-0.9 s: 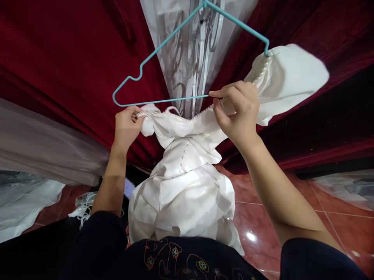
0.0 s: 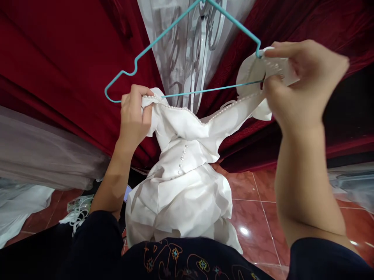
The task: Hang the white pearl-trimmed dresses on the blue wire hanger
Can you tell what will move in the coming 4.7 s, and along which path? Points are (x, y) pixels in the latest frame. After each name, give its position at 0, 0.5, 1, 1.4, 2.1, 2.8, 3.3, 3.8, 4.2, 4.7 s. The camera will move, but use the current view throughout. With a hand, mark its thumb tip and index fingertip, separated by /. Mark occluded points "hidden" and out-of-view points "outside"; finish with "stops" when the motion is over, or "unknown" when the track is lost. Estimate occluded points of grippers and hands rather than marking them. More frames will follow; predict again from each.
white pearl-trimmed dress: (183, 158) (183, 158) (183, 162) (182, 167) (184, 163) (186, 161) (186, 158) (186, 158) (185, 159) (186, 161)
blue wire hanger: (198, 53) (200, 53) (212, 52) (217, 51) (219, 54) (216, 53) (206, 52) (195, 54) (199, 53) (204, 55)
left hand: (148, 107)/(150, 97) (148, 102)/(148, 97) (156, 111)/(161, 106) (151, 139)/(151, 140) (149, 53)/(150, 57) (185, 102)/(200, 93) (178, 106)/(199, 95) (171, 107)/(193, 99) (179, 105)/(193, 98) (179, 107)/(200, 101)
right hand: (270, 81)/(263, 55) (265, 100)/(261, 95) (233, 96)/(224, 91) (234, 97)/(226, 93) (234, 101)/(223, 98) (226, 101)/(220, 98) unknown

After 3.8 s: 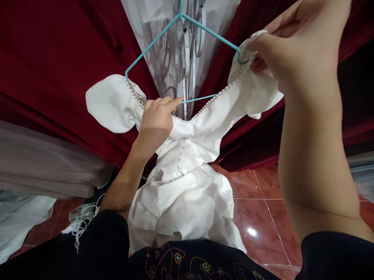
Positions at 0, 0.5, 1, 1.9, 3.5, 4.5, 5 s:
white pearl-trimmed dress: (182, 159) (181, 161) (182, 162) (178, 163) (185, 164) (181, 172) (164, 179)
blue wire hanger: (182, 62) (186, 61) (190, 63) (195, 63) (198, 63) (212, 59) (209, 63)
right hand: (261, 42)/(266, 43) (227, 83)/(247, 75) (222, 106)/(218, 110) (209, 103)/(206, 104) unknown

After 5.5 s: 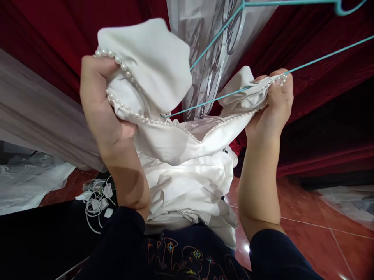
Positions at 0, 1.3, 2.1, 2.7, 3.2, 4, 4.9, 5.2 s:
white pearl-trimmed dress: (186, 171) (185, 152) (193, 150) (191, 150) (190, 155) (199, 155) (195, 160) (189, 162)
blue wire hanger: (251, 51) (234, 58) (213, 56) (211, 57) (212, 58) (220, 59) (225, 61) (221, 62)
left hand: (113, 68)/(111, 86) (162, 70)/(153, 49) (177, 78)/(180, 93) (180, 78)/(181, 95) (180, 78)/(179, 94) (186, 85)/(189, 97) (158, 81)/(163, 67) (119, 95)/(115, 84)
right hand: (279, 78)/(272, 81) (236, 95)/(234, 94) (300, 88)/(303, 95) (271, 119)/(269, 121) (206, 148)/(207, 150) (232, 121)/(235, 105) (212, 101)/(211, 102) (208, 101)/(208, 102)

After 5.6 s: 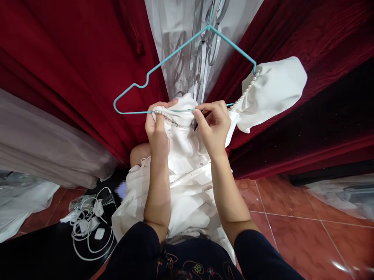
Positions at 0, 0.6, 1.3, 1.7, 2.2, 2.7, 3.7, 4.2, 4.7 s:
white pearl-trimmed dress: (184, 173) (185, 167) (186, 173) (184, 175) (181, 172) (185, 170) (189, 163) stops
blue wire hanger: (203, 74) (198, 72) (204, 72) (213, 72) (207, 71) (211, 72) (200, 73) stops
left hand: (162, 107)/(165, 107) (156, 100)/(156, 107) (161, 101)/(162, 109) (149, 117)/(145, 117) (121, 73)/(110, 67) (156, 81)/(149, 77) (191, 111)/(208, 108) stops
right hand: (195, 111)/(195, 111) (283, 72)/(272, 69) (236, 99)/(227, 89) (238, 107)/(232, 107) (229, 110)/(224, 110) (230, 109)/(226, 110) (301, 86)/(311, 78) (301, 84)/(308, 76) (295, 60)/(295, 57)

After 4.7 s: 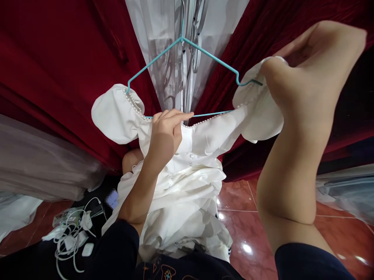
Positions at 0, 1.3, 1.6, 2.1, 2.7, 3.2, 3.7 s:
white pearl-trimmed dress: (178, 171) (172, 181) (171, 179) (170, 177) (169, 175) (169, 184) (170, 187)
blue wire hanger: (183, 84) (191, 84) (187, 84) (184, 84) (177, 81) (185, 83) (196, 82)
left hand: (177, 121)/(195, 119) (114, 98)/(118, 90) (93, 114)/(97, 109) (133, 113)/(148, 112) (127, 112)/(137, 114) (137, 113)/(145, 116) (139, 131)/(143, 133)
right hand: (271, 72)/(271, 70) (194, 118)/(193, 118) (190, 117)/(191, 118) (198, 116)/(194, 114) (265, 87)/(261, 77) (239, 126)/(229, 120) (210, 116)/(204, 117)

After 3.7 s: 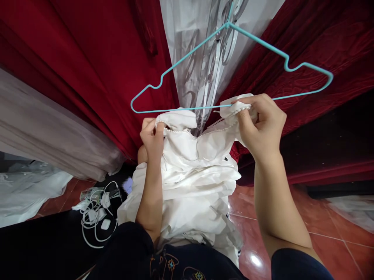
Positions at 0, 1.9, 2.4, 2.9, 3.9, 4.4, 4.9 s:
white pearl-trimmed dress: (187, 177) (195, 170) (193, 170) (189, 170) (182, 170) (186, 177) (183, 176)
blue wire hanger: (228, 72) (221, 73) (222, 75) (218, 73) (220, 74) (211, 74) (205, 84)
left hand: (161, 121)/(164, 123) (198, 113)/(216, 115) (196, 115)/(214, 116) (192, 114)/(210, 115) (110, 98)/(117, 93) (172, 109)/(180, 106) (168, 105)/(175, 102)

